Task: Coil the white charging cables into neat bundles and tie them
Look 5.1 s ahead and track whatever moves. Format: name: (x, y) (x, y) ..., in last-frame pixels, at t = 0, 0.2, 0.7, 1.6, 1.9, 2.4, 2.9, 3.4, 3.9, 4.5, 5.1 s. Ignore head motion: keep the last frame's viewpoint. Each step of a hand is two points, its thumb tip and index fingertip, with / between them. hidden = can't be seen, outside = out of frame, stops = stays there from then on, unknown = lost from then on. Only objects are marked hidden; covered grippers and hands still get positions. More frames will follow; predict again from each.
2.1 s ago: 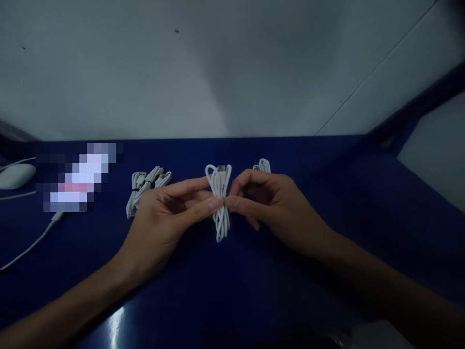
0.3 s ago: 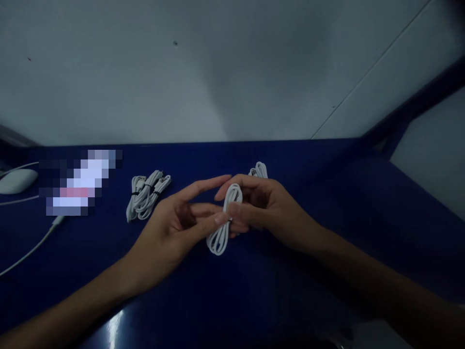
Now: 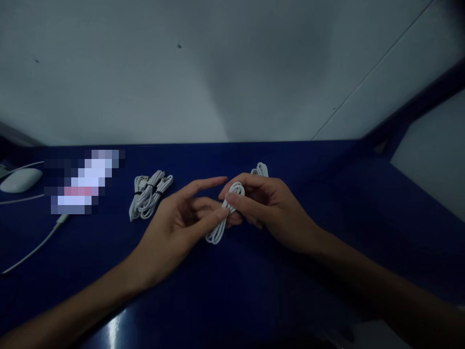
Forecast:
coiled white charging cable with black tie: (226, 211) (225, 200) (215, 197) (218, 192) (219, 194) (229, 206) (234, 214) (234, 215) (235, 216) (235, 211) (233, 202)
left hand: (234, 213)/(229, 179) (228, 213)/(225, 189) (220, 204)/(218, 191) (216, 199)/(221, 187) (217, 202)/(221, 188) (223, 209)/(226, 200) (225, 220)/(233, 213) (224, 218)/(229, 218) (226, 218)/(232, 223) (230, 213)/(231, 215) (227, 205)/(233, 198)
right hand: (224, 200)/(222, 203) (228, 195)/(223, 196) (230, 198)/(220, 191) (236, 196)/(226, 188) (234, 195)/(224, 188) (238, 188)/(228, 192) (233, 188)/(227, 198) (238, 187)/(228, 197) (239, 189)/(230, 198) (241, 190)/(229, 195) (244, 191)/(233, 189)

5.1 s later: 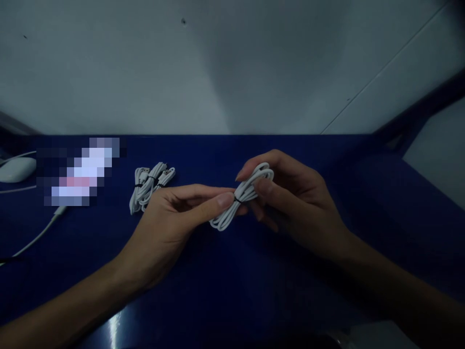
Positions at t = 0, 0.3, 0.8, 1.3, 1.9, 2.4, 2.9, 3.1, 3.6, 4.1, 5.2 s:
coiled white charging cable with black tie: (240, 197) (240, 196) (240, 195) (237, 199) (236, 205) (234, 216) (238, 220) (240, 223) (243, 230) (242, 229) (235, 195)
left hand: (232, 199)/(238, 192) (234, 199)/(238, 191) (227, 193)/(240, 188) (230, 193)/(240, 200) (226, 193)/(236, 210) (232, 208)/(228, 217) (234, 218)/(226, 209) (237, 222)/(235, 212) (242, 232)/(239, 224) (248, 220)/(239, 221) (235, 208)/(240, 201)
right hand: (253, 184)/(241, 182) (253, 183)/(242, 181) (252, 190)/(241, 180) (249, 192)/(238, 182) (258, 183)/(242, 180) (257, 190)/(238, 188) (252, 190)/(235, 190) (251, 192)/(233, 191) (247, 199)/(229, 201) (251, 196)/(232, 196) (243, 201)/(230, 188)

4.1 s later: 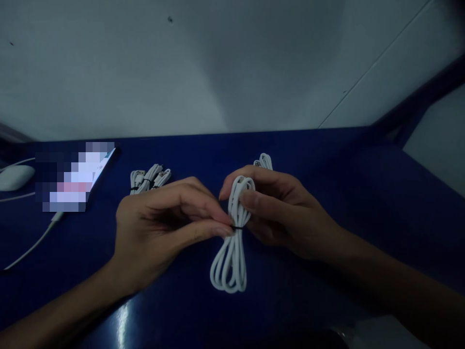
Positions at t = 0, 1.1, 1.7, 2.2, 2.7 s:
coiled white charging cable with black tie: (235, 232) (229, 196) (214, 195) (229, 199) (230, 198)
left hand: (241, 222)/(232, 224) (229, 209)/(235, 202) (216, 206)/(214, 188) (218, 206)/(233, 193) (207, 217)/(234, 205)
right hand: (243, 198)/(224, 199) (236, 203)/(222, 190) (231, 196)/(221, 181) (240, 184)/(228, 179) (233, 187)/(222, 182)

